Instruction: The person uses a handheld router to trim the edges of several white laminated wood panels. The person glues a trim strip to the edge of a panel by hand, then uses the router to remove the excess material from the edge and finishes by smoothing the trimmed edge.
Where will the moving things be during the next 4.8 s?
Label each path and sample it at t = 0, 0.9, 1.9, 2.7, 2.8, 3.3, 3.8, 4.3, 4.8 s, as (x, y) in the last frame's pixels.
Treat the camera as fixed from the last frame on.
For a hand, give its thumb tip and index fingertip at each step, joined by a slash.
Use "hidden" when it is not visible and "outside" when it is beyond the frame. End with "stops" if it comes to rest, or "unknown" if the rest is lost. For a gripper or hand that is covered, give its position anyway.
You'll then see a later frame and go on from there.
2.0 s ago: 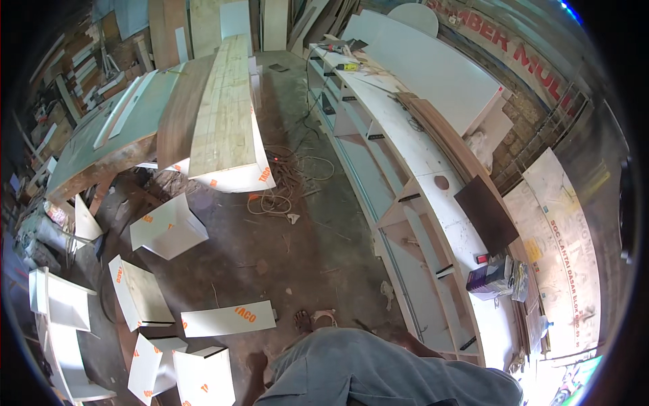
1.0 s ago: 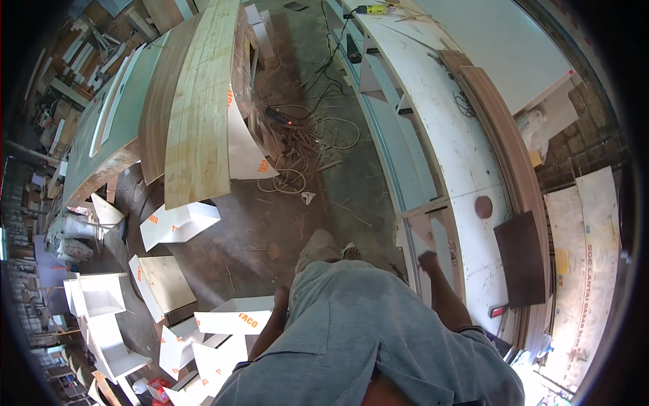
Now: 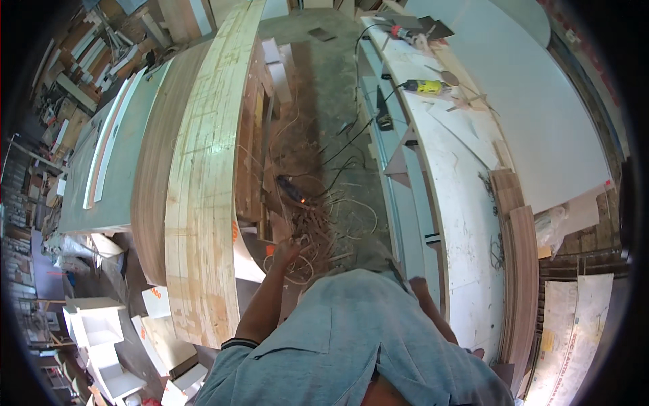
black power cord with plug: (354, 120) (341, 118) (324, 152) (350, 133) (329, 138) (338, 109) (351, 70) stops
left hand: (298, 245)/(294, 247) (291, 215)/(294, 225) (315, 213)/(296, 223) (323, 195)/(301, 207) (317, 201)/(295, 215) (316, 195)/(301, 201) (280, 154)/(281, 160) (288, 144)/(283, 145) (278, 73)/(275, 78)
right hand: (408, 283)/(408, 282) (348, 138)/(351, 143) (291, 202)/(291, 203) (292, 184)/(295, 185) (272, 193)/(273, 196) (350, 132)/(352, 132) (363, 111)/(364, 113) (390, 65)/(387, 66) (402, 50)/(401, 53)

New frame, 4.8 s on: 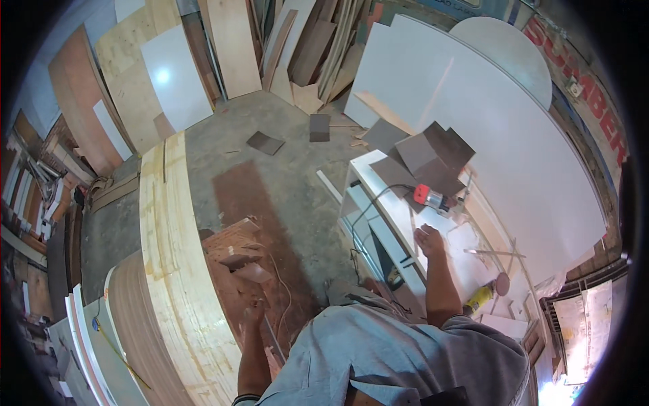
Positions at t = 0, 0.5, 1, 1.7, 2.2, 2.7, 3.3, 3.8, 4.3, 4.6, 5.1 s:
red and silver handheld router: (432, 198) (432, 198) (439, 203) (363, 170) (353, 243) (327, 300) (349, 298) (355, 298) (353, 298) (351, 299) (342, 298)
black power cord with plug: (354, 239) (379, 228) (404, 217) (382, 260) (351, 323) (376, 307) (389, 310) (391, 315) (388, 317) stops
left hand: (264, 301)/(259, 302) (281, 300)/(276, 303) (289, 173)/(289, 182) (369, 188)/(366, 215) (344, 284)/(375, 282) (313, 305)/(326, 330) (331, 299)/(340, 320) (339, 299)/(345, 318) (346, 302)/(340, 315) (347, 308)/(340, 316) (341, 307)/(333, 316)
right hand: (426, 224)/(422, 223) (438, 196)/(433, 196) (442, 210)/(443, 207) (343, 215)/(355, 196) (326, 235)/(354, 270) (304, 270)/(321, 301) (321, 291)/(321, 304) (329, 290)/(323, 301) (333, 289)/(322, 299) (332, 293)/(324, 303) (325, 292)/(316, 298)

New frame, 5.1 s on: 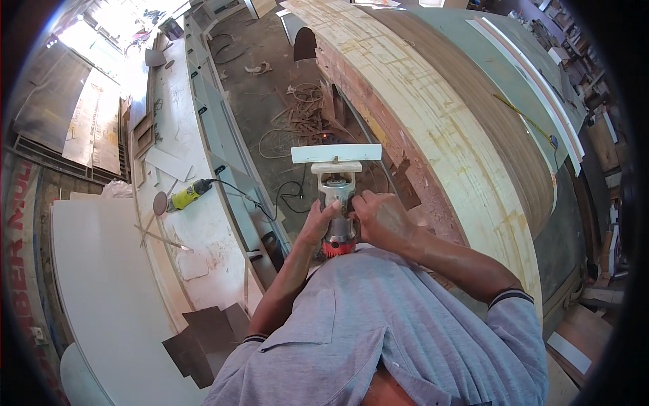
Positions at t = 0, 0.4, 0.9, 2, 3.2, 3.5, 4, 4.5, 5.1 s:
red and silver handheld router: (338, 203) (340, 203) (336, 204) (295, 162) (323, 167) (331, 167) (334, 171) stops
black power cord with plug: (290, 195) (290, 198) (287, 201) (318, 232) (270, 204) (268, 202) (270, 206) stops
left hand: (336, 200)/(343, 194) (341, 201)/(345, 195) (338, 196)/(343, 196) (262, 136)/(296, 140) (317, 158)/(330, 157) (333, 163)/(339, 157) (337, 167)/(342, 158) stops
right hand: (354, 215)/(363, 209) (358, 215)/(367, 207) (355, 210)/(360, 203) (336, 200)/(340, 175) (327, 227)/(340, 184) (335, 227)/(351, 185) stops

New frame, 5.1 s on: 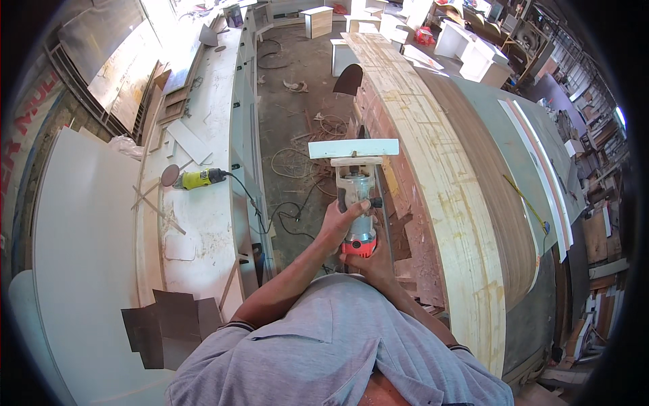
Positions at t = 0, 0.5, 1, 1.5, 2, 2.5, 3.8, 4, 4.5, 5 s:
left hand: (365, 201)/(367, 196) (365, 203)/(367, 200) (363, 205)/(365, 199) (365, 204)/(368, 202) (361, 201)/(365, 197) (358, 201)/(359, 194) (357, 198)/(351, 190) (357, 198)/(352, 190) (362, 201)/(357, 192) (362, 205)/(358, 196)

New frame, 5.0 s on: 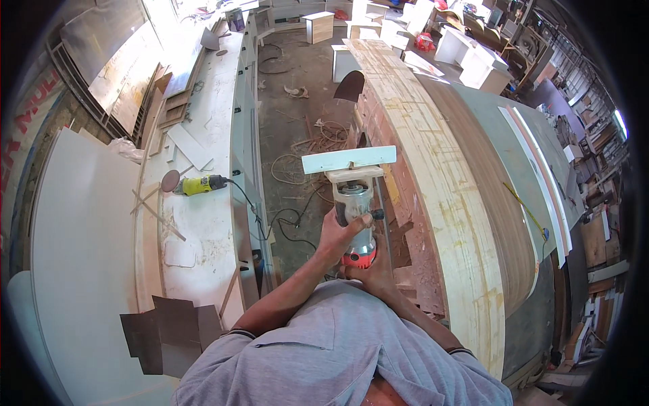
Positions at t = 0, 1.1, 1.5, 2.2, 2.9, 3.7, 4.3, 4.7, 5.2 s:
red and silver handheld router: (355, 212) (317, 195) (292, 189) (291, 170) (316, 97) (281, 52) (275, 35) (280, 20) (279, 14)
black power cord with plug: (287, 224) (303, 249) (294, 250) (291, 221) hidden hidden hidden hidden hidden
left hand: (366, 215)/(362, 205) (316, 174)/(333, 185) (281, 164)/(301, 174) (285, 145)/(301, 160) (314, 87)/(322, 99) (286, 44)/(288, 56) (280, 30)/(280, 38) (283, 15)/(284, 24) (280, 11)/(282, 18)
right hand: (343, 266)/(365, 235) (331, 174)/(337, 179) (323, 220)/(328, 213) (308, 197)/(316, 184) (325, 86)/(327, 83) (292, 44)/(294, 48) (285, 30)/(284, 35) (287, 14)/(288, 18) (283, 7)/(284, 11)

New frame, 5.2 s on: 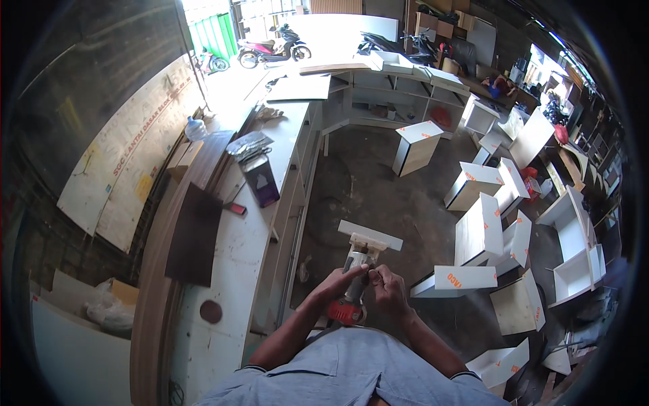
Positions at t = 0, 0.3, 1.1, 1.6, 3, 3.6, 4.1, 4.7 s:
red and silver handheld router: (356, 276) (358, 219) (371, 101) (393, 75) (465, 179) (469, 238) (447, 280) (441, 237)
black power cord with plug: hidden hidden hidden hidden hidden (434, 244) (427, 318) (440, 266)
left hand: (364, 265)/(362, 278) (368, 205)/(367, 223) (380, 98)/(374, 101) (395, 70)/(403, 81) (474, 174)/(475, 187) (486, 227)/(476, 242) (471, 253)/(466, 262) (447, 251)/(453, 266)
right hand: (374, 269)/(375, 276) (374, 210)/(374, 222) (399, 188)/(401, 194) (441, 221)/(444, 227) (415, 174)/(421, 185) (463, 235)/(464, 248) (455, 283)/(452, 292) (446, 241)/(443, 250)

